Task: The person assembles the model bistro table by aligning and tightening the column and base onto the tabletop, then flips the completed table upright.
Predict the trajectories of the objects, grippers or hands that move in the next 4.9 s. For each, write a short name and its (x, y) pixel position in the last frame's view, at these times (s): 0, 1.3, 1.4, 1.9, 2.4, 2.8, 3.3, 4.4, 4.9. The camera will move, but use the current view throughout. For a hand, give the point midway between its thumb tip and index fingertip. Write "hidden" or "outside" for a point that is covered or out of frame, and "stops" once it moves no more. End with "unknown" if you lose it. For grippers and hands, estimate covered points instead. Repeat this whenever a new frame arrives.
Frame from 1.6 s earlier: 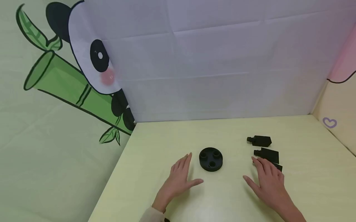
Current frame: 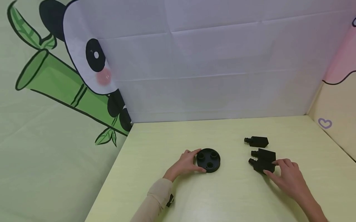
black table leg with threaded end: (263, 166) (214, 146) (213, 146) (212, 145) (214, 145) (215, 146) (216, 147) (215, 149) (213, 151)
right hand: (263, 167) (207, 143) (206, 142) (202, 140) (208, 141) (210, 142) (211, 144) (212, 149) (209, 148)

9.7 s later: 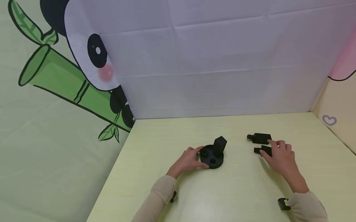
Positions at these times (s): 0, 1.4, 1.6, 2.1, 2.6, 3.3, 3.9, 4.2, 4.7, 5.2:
black table leg with threaded end: hidden (226, 154) (222, 154) (216, 154) (217, 154) (216, 157) (215, 158) (214, 159) (213, 158) (211, 156)

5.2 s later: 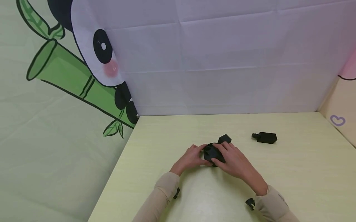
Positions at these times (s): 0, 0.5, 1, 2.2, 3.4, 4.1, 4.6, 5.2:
right hand: (208, 153) (209, 151) (210, 150) (215, 150) (217, 151) (218, 154) (216, 154) (215, 155)

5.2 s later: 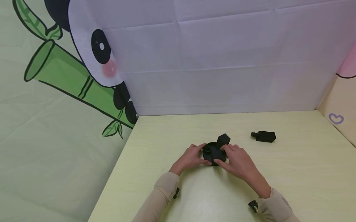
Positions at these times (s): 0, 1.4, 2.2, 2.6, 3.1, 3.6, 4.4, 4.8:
black table leg with threaded end: (264, 136) (264, 136) (263, 136) (261, 129) (226, 125) (209, 137) (208, 139) (206, 139)
right hand: (214, 156) (268, 138) (265, 138) (260, 127) (226, 123) (207, 134) (204, 137) (202, 138)

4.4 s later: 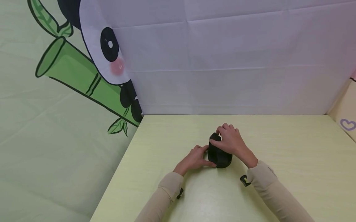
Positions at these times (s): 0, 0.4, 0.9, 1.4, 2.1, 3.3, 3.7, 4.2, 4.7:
right hand: (209, 138) (207, 140) (207, 138) (208, 137) (210, 140) (212, 146) (208, 146) (208, 146) (205, 144)

